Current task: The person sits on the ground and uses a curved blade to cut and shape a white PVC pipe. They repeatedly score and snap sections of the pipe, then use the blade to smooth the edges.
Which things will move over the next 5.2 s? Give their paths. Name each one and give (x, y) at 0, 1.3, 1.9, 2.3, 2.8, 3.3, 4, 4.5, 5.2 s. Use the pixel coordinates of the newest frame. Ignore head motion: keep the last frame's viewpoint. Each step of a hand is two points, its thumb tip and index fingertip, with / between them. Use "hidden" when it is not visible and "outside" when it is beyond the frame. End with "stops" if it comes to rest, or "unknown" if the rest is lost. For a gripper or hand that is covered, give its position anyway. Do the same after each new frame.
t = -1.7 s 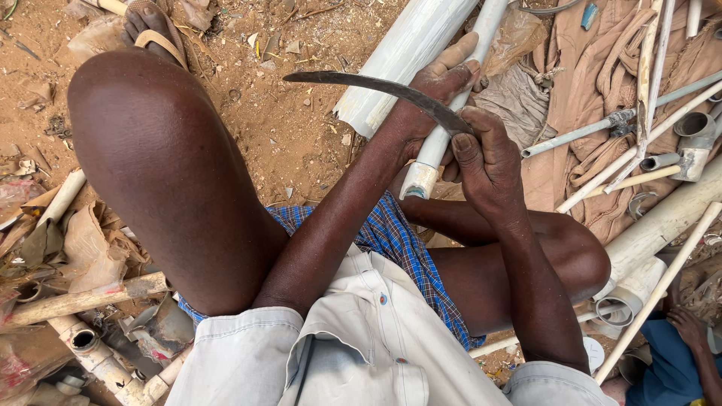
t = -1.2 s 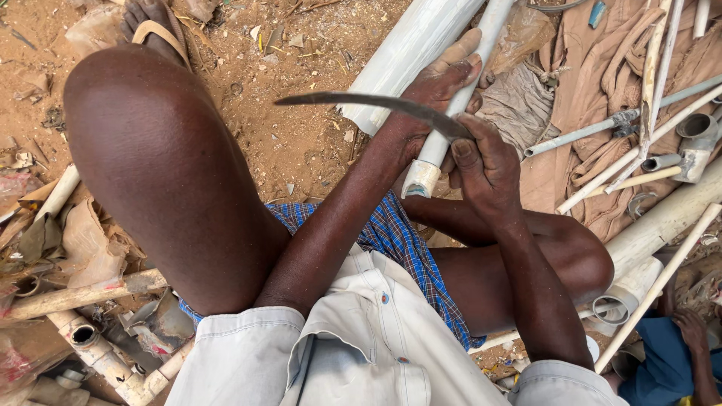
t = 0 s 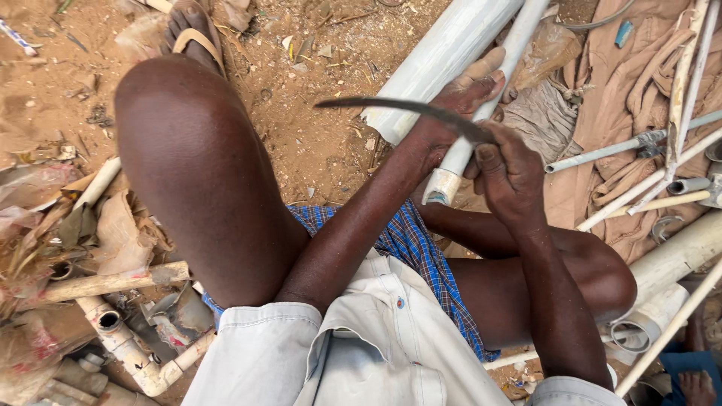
curved sickle with wooden handle: (453, 120) (444, 121) (445, 109) (436, 124) (429, 136) (451, 113) (431, 122) (429, 120) (429, 113)
narrow grey-white PVC pipe with cream end fitting: (496, 90) (515, 33) (506, 50) (493, 68) (493, 69) (480, 87) (498, 55) (498, 53) (499, 49)
left hand: (499, 99)/(500, 78) (498, 68)/(502, 44) (502, 63)/(502, 37) (482, 47)/(501, 52) (487, 55)/(508, 44) (500, 67)/(505, 33) (495, 68)/(503, 37) stops
right hand: (483, 150)/(479, 129) (473, 146)/(465, 123) (468, 147)/(456, 132) (458, 153)/(448, 149) (453, 162)/(444, 151) (477, 146)/(469, 132) (452, 147)/(449, 135) (449, 146)/(445, 131) (446, 143)/(442, 132)

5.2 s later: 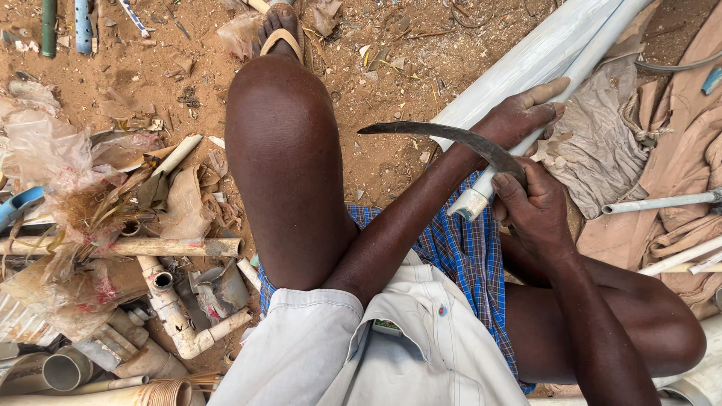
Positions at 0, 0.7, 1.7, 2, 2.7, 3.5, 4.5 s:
curved sickle with wooden handle: (485, 148) (500, 136) (498, 135) (497, 136) (495, 135) (495, 134) (505, 128)
narrow grey-white PVC pipe with cream end fitting: (563, 92) (562, 94) (564, 91) (563, 95) (541, 114) (540, 115) (529, 116)
left hand: (561, 108)/(566, 84) (563, 105)/(567, 80) (559, 100)/(567, 78) (559, 99)/(564, 78) (547, 100)/(554, 79) (547, 96)/(545, 82) (534, 89)/(541, 88)
right hand: (499, 178)/(496, 167) (514, 167)/(506, 154) (515, 166)/(508, 160) (511, 166)/(505, 158) (507, 167)/(500, 157) (508, 166)/(501, 157) (516, 161)/(509, 141)

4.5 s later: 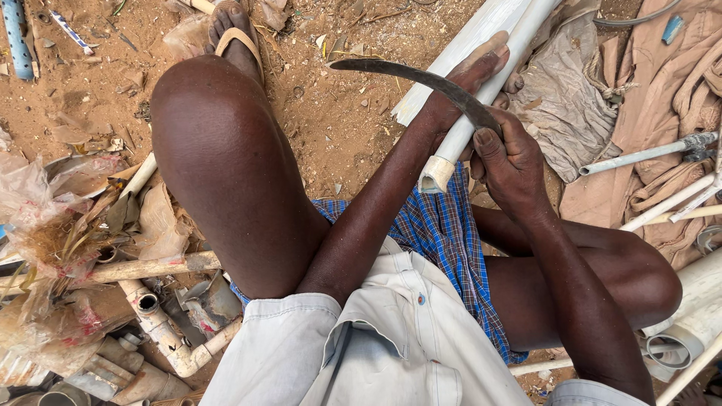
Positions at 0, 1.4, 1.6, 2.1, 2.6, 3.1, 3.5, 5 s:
curved sickle with wooden handle: (465, 101) (456, 102) (456, 103) (455, 104) (454, 105) (452, 103) (453, 105) outside
narrow grey-white PVC pipe with cream end fitting: (494, 85) (493, 81) (493, 82) (492, 83) (489, 84) (487, 83) (493, 79) (471, 84)
left hand: (493, 56)/(503, 54) (492, 75)/(498, 55) (493, 75)/(499, 47) (486, 62)/(492, 45) (497, 84)/(498, 47) (494, 81)/(498, 51) (485, 69)/(490, 69) (448, 121)/(445, 124)
right hand: (480, 134)/(472, 115) (469, 137)/(469, 117) (467, 137)/(467, 117) (466, 138)/(468, 116) (464, 135)/(466, 114) (463, 135)/(463, 113) (466, 138)/(464, 117) outside

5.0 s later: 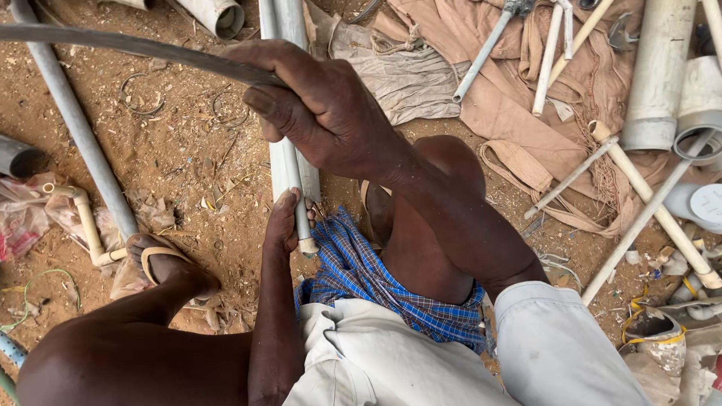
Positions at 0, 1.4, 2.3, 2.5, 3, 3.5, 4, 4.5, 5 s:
curved sickle with wooden handle: (214, 65) (201, 77) (169, 118) (174, 121) (185, 121) (212, 81) (210, 150) (207, 129) (207, 152)
narrow grey-white PVC pipe with cream end fitting: (287, 152) (280, 62) (264, 72) (259, 75) (241, 178) (172, 190) (135, 234) (109, 239) (116, 221)
left hand: (295, 187)/(301, 186) (302, 196)/(307, 204) (290, 199)/(292, 205) (278, 201)/(281, 199) (238, 273)/(239, 242) (119, 313)/(137, 259) (103, 342)/(105, 293) (118, 354)/(102, 332) (132, 343)/(93, 323)
right hand: (260, 105)/(237, 60) (200, 109)/(184, 62) (184, 139)/(163, 100) (182, 142)/(160, 105) (192, 142)/(168, 108) (199, 93)/(175, 62) (215, 160)/(195, 145) (214, 140)/(201, 127) (211, 172)/(207, 149)

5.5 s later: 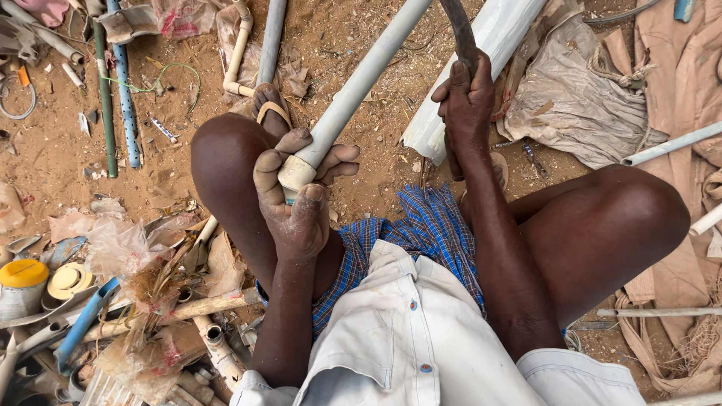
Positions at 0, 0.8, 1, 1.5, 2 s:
curved sickle with wooden handle: (465, 47) (412, 58) (395, 63) (386, 70) (447, 43)
narrow grey-white PVC pipe with cream end fitting: (367, 74) (353, 81) (347, 83) (355, 76) (340, 85)
left hand: (311, 190)/(282, 150) (310, 198)/(277, 162) (321, 203)/(270, 164) (321, 189)/(279, 164) (295, 217)/(249, 181)
right hand: (453, 59)/(449, 50) (411, 89)/(408, 80) (401, 92)/(398, 82) (392, 106)/(386, 97) (438, 74)/(430, 65)

